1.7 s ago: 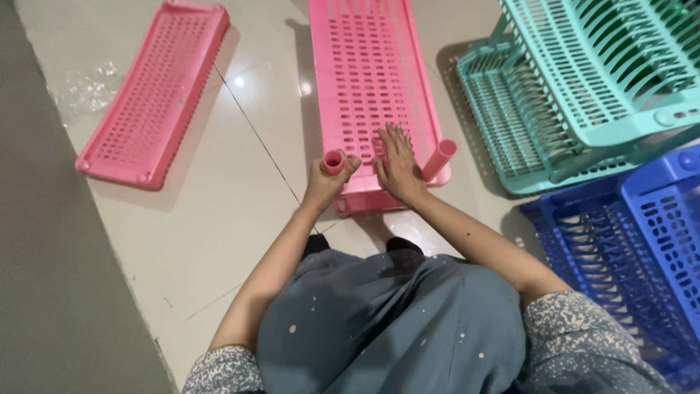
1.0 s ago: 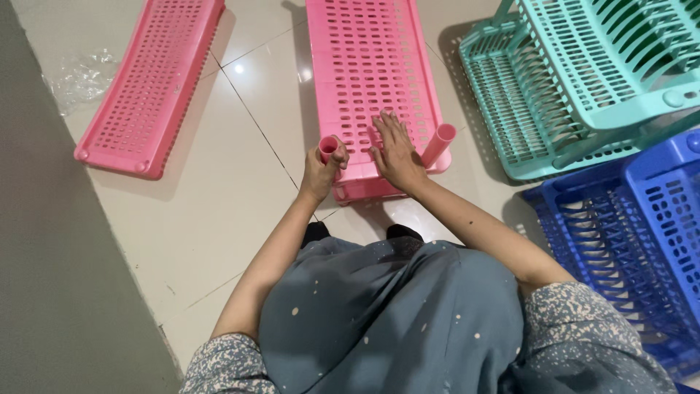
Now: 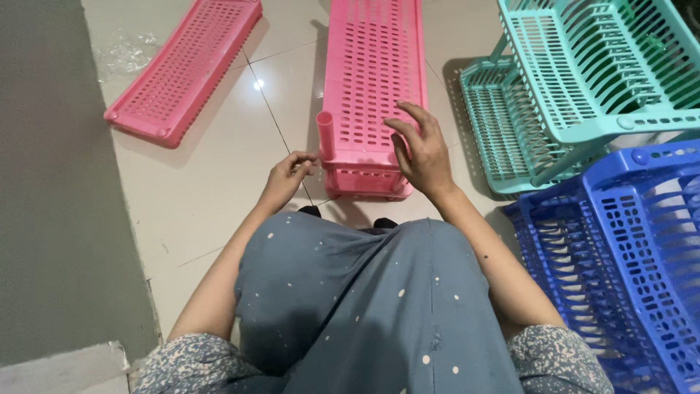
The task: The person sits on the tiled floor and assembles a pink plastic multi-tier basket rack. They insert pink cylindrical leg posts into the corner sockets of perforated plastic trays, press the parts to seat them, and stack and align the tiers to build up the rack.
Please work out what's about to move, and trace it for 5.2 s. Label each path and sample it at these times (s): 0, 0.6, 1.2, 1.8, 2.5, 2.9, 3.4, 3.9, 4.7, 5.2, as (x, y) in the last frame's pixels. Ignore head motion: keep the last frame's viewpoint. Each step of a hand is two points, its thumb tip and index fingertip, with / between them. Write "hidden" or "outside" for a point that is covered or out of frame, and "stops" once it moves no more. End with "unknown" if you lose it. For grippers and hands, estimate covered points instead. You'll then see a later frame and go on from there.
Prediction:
pink perforated tray: (188, 66) (188, 66) (188, 66) (188, 66) (188, 66) (150, 79) (176, 84) (210, 100) (213, 110) (208, 110)
left hand: (308, 164)/(312, 158) (291, 188)/(298, 184) (272, 198)/(278, 195) (260, 206)/(263, 203) (207, 166)/(192, 164) (169, 140)/(166, 140) (202, 146)/(207, 150) (251, 195)/(252, 197) (224, 208)/(228, 200) (215, 205)/(215, 195)
right hand: (395, 137)/(389, 121) (374, 153)/(366, 137) (332, 182)/(323, 168) (285, 217)/(280, 207) (291, 224)/(286, 201) (295, 227)/(281, 206) (298, 228)/(281, 208) (294, 223)/(280, 211) (280, 177)/(281, 186) (266, 161)/(270, 170)

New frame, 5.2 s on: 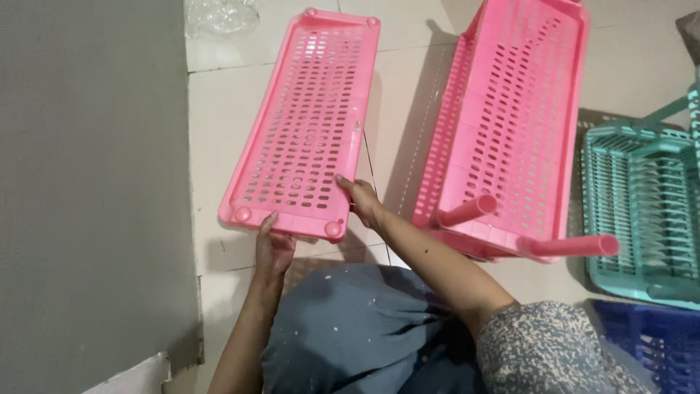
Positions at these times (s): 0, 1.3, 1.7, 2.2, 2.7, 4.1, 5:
pink perforated tray: (306, 123) (505, 79) (537, 97) (546, 106) (555, 110) (681, 139) (587, 154)
left hand: (275, 214)/(275, 199) (463, 142)/(454, 116) (511, 166)/(497, 146) (542, 184)/(530, 166) (539, 186)/(536, 175) (603, 232)/(592, 174) (505, 97)/(518, 87)
right hand: (337, 177)/(336, 183) (572, 111)/(542, 102) (607, 128)/(568, 121) (627, 128)/(593, 123) (641, 130)/(606, 124) outside outside

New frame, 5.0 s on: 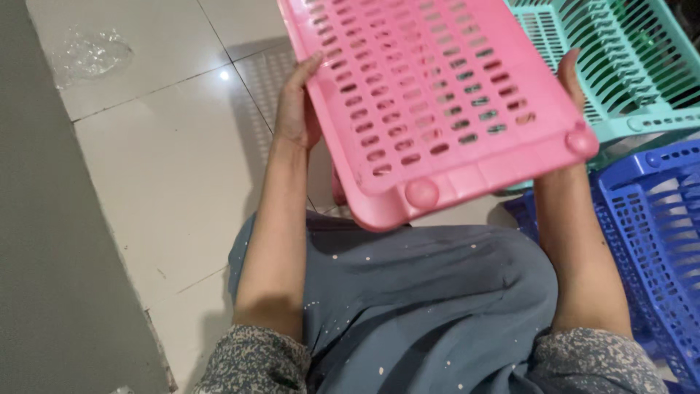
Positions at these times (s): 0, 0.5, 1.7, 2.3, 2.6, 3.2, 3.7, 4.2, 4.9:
pink perforated tray: (421, 88) (322, 46) (232, 102) (325, 142) (354, 121) (354, 98) (393, 81) (369, 72) (384, 22)
left hand: (319, 59)/(337, 46) (308, 66)/(263, 50) (264, 104)/(277, 97) (251, 105)/(278, 93) (247, 106)/(278, 92) (248, 96)/(294, 80) (335, 119)/(307, 87) (311, 106)/(273, 75) (296, 60)/(303, 41)
right hand: (575, 63)/(505, 57) (548, 48)/(507, 53) (436, 51)/(422, 50) (469, 46)/(444, 46) (463, 46)/(431, 57) (436, 78)/(406, 94) (478, 47)/(443, 53) (450, 109)/(459, 73) (460, 63)/(472, 32)

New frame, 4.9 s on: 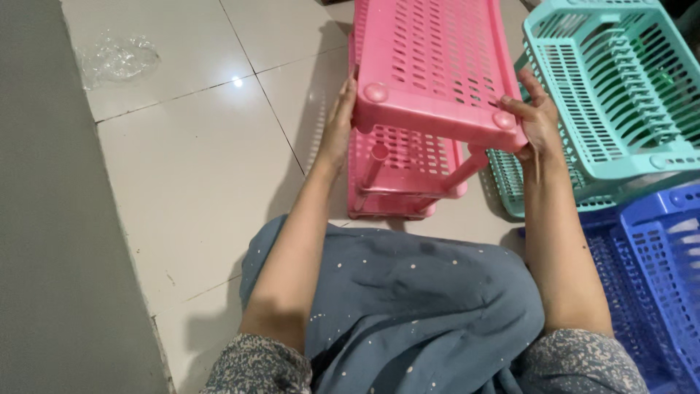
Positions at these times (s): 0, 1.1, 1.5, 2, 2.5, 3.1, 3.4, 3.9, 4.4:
pink perforated tray: (435, 55) (442, 90) (452, 92) stops
pink cylindrical leg post: (373, 166) (373, 166) (373, 166) (373, 166) (373, 166) (373, 166) (373, 166) (379, 158) (377, 153)
left hand: (351, 85)/(356, 66) (376, 114)/(370, 95) (382, 117)/(378, 93) (388, 117)/(379, 93) (386, 116)/(382, 94) (386, 113)/(390, 94) (387, 113)/(390, 96) (400, 164)/(387, 109) (395, 150)/(379, 119)
right hand: (504, 100)/(518, 70) (504, 108)/(525, 73) (511, 112)/(533, 76) (513, 109)/(531, 74) (514, 116)/(531, 84) (511, 112)/(531, 87) (515, 115)/(519, 100) (517, 114)/(520, 99) (513, 109)/(519, 95)

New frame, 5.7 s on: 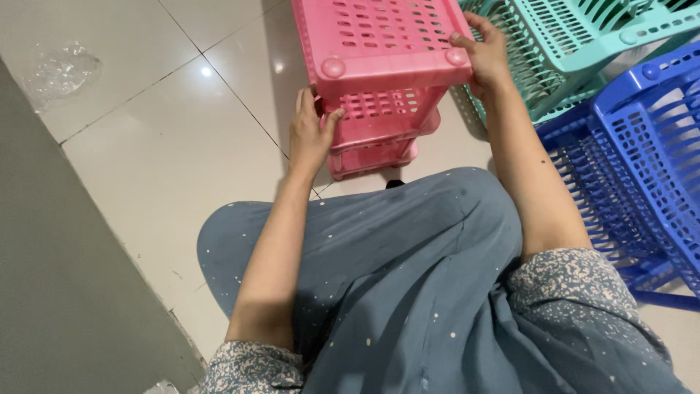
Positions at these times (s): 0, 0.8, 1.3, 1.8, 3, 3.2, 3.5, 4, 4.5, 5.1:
pink perforated tray: (385, 31) (384, 32) (379, 31) (384, 26) (384, 94) (386, 99) (390, 101) (379, 98) (399, 101) (386, 100)
pink tiered rack: (374, 115) (374, 115) (374, 115) (308, 80) (273, 116) (275, 122) stops
pink cylindrical leg post: (329, 115) (331, 116) (336, 119) (329, 106) (355, 144) (358, 149) (356, 149) (351, 147) (353, 154) (356, 155)
left hand: (344, 107)/(321, 85) (343, 109)/(319, 86) (353, 122)/(333, 108) (343, 114)/(324, 99) (360, 150)/(359, 135) (364, 157)/(366, 138) (360, 156)/(361, 143) (359, 150)/(360, 136) (355, 152)/(359, 146) (361, 161)/(364, 146)
right hand: (453, 36)/(459, 17) (338, 91)/(323, 57) (362, 99)/(332, 44) (386, 88)/(380, 39) (398, 153)/(412, 123) (397, 154)/(408, 127) (404, 150)/(417, 124) (399, 149)/(412, 123) (407, 153)/(426, 130) (392, 152)/(411, 129)

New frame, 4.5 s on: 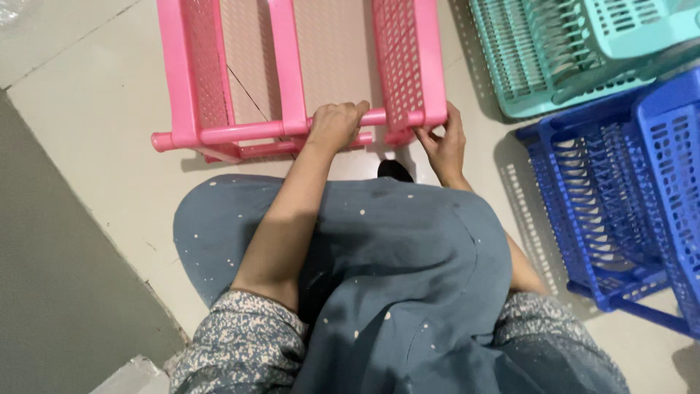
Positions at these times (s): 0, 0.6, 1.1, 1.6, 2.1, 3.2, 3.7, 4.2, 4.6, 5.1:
pink perforated tray: (410, 60) (395, 59) (394, 59) (394, 57) (393, 57) (390, 57) (391, 59) (389, 56) (389, 60) (389, 63)
left hand: (353, 119)/(358, 112) (359, 130)/(364, 112) (365, 136)/(365, 118) (361, 129)/(364, 118) (360, 130)/(366, 115) (360, 140)/(371, 133) (366, 131)/(368, 120) (356, 130)/(363, 120) (358, 133)/(361, 123) (373, 134)/(369, 117)
right hand: (413, 125)/(438, 100) (396, 124)/(421, 98) (396, 124)/(420, 98) (396, 125)/(422, 101) (396, 127)/(420, 104) (393, 128)/(418, 107) (393, 128)/(420, 108) (392, 131)/(417, 109) (393, 129)/(416, 108) (390, 134)/(415, 108)

